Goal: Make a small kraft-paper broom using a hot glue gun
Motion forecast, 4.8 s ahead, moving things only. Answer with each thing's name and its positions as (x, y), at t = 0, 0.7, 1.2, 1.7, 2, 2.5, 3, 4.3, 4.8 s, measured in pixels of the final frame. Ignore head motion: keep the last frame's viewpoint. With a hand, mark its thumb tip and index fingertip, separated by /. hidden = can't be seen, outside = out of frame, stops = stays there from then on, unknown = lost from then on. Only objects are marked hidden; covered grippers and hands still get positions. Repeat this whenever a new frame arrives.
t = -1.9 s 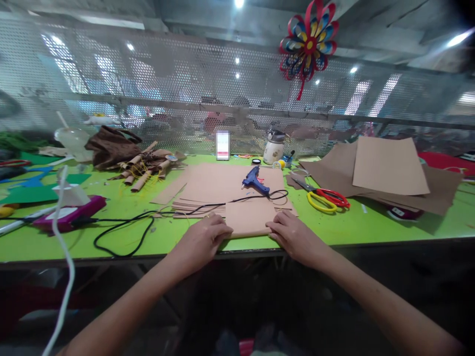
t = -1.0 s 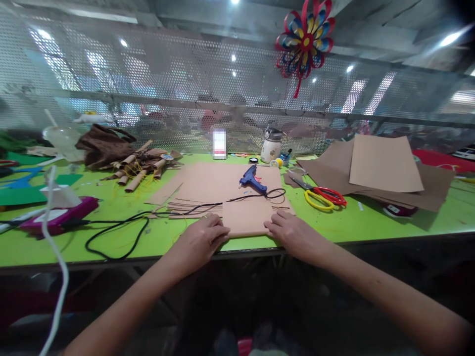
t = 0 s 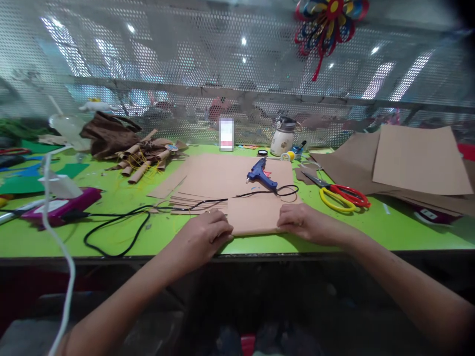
left hand: (231, 234)/(231, 238) (235, 232)/(236, 235) (235, 233)/(235, 235) (234, 232)/(234, 235) (234, 232)/(234, 234) (230, 233)/(242, 229) (233, 231)/(239, 231) (233, 233)/(238, 232) (233, 228)/(237, 228)
right hand: (279, 227)/(282, 234) (278, 228)/(272, 232) (255, 230)/(250, 233) (259, 229)/(260, 232) (261, 227)/(265, 229) (265, 225)/(267, 229) (277, 232)/(271, 230) (284, 230)/(277, 230) (284, 230)/(280, 234)

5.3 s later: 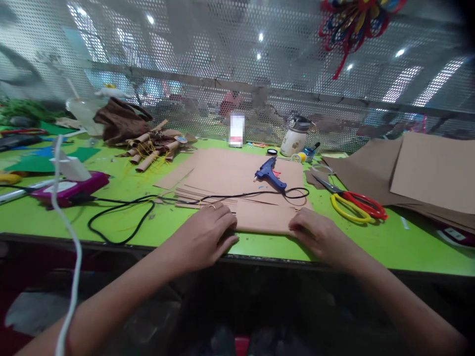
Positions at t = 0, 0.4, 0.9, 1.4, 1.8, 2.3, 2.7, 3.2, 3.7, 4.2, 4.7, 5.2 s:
rolled kraft-paper broom: (258, 221) (259, 220) (260, 224) (259, 224) (258, 221) (258, 220) (259, 221) (261, 222) (260, 220) (259, 219) (255, 232) (256, 230)
left hand: (237, 235)/(235, 232) (238, 226)/(233, 231) (235, 230)/(235, 232) (237, 227)/(236, 233) (238, 224)/(239, 228) (238, 223)/(243, 224) (241, 226)/(245, 227) (239, 226)/(246, 226) (239, 219)/(238, 228) (240, 219)/(234, 227) (233, 233)/(229, 239) (236, 232)/(237, 234)
right hand: (293, 230)/(291, 234) (292, 231)/(290, 236) (294, 234)/(291, 240) (294, 236)/(290, 242) (291, 232)/(285, 234) (289, 231)/(281, 229) (288, 227)/(284, 229) (301, 232)/(295, 233) (296, 233)/(287, 233) (294, 230)/(287, 229) (296, 241)/(288, 243) (289, 232)/(288, 234)

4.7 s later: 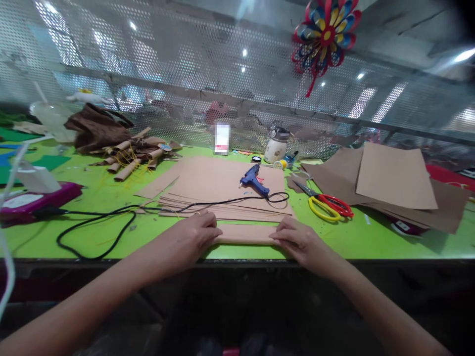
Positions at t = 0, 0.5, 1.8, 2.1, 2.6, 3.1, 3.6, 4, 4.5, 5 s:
rolled kraft-paper broom: (240, 236) (242, 235) (238, 229) (238, 229) (235, 220) (239, 222) (244, 228) (242, 217) (245, 200) (240, 193)
left hand: (220, 239)/(216, 246) (222, 238)/(223, 240) (222, 230)/(218, 233) (221, 228)/(218, 234) (218, 222)/(218, 228) (227, 222)/(226, 232) (217, 235)/(236, 231) (224, 218)/(246, 203) (257, 217)/(259, 204) (246, 194)/(250, 190)
right hand: (278, 242)/(271, 245) (272, 235)/(272, 236) (275, 227)/(275, 232) (275, 234)/(269, 229) (268, 227)/(265, 228) (278, 231)/(273, 230) (279, 238)/(280, 242) (278, 232)/(275, 236) (280, 233)/(276, 246) (268, 226)/(263, 248)

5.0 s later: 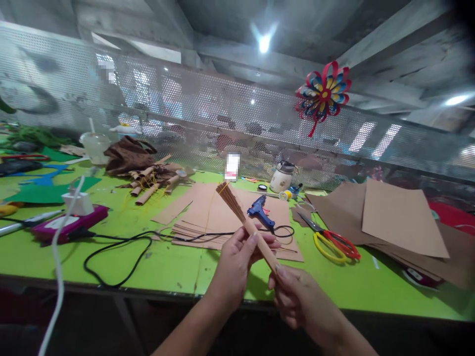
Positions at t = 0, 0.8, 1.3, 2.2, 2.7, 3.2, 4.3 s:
rolled kraft-paper broom: (252, 230) (251, 225) (247, 223) (247, 228) (250, 226) (246, 234) (238, 214)
left hand: (258, 233)/(261, 228) (257, 218)/(257, 220) (249, 217)/(253, 218) (251, 218)/(254, 225) (253, 221)/(260, 224) (247, 220)/(251, 224) (237, 205)/(242, 209)
right hand: (277, 266)/(272, 289) (256, 244)/(249, 259) (254, 241)/(246, 256) (248, 244)/(242, 261) unknown

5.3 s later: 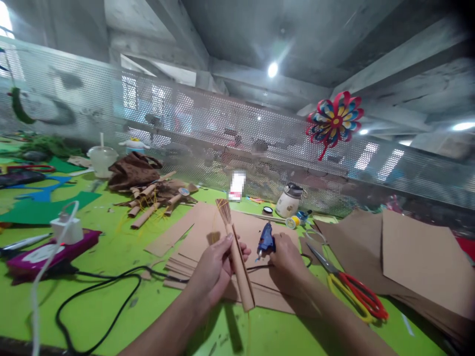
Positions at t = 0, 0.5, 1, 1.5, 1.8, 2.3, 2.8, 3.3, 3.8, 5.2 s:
rolled kraft-paper broom: (236, 255) (248, 270) (248, 271) (248, 274) (247, 272) stops
blue hot glue gun: (266, 240) (310, 237) (294, 246) stops
left hand: (235, 238)/(239, 239) (250, 251)/(252, 257) (256, 252)/(258, 261) (257, 253)/(259, 264) (257, 251)/(260, 262) (256, 248)/(260, 264) (256, 248)/(258, 267) (256, 248)/(258, 265) (258, 250)/(259, 266) (259, 252)/(259, 262)
right hand: (275, 252)/(273, 243) (315, 247)/(300, 249) (300, 259)/(292, 274) (299, 255)/(296, 273) (299, 255)/(298, 274) (300, 258)/(302, 281) (299, 256)/(301, 277) (299, 257)/(303, 279) (299, 250)/(294, 268) (300, 251)/(296, 270)

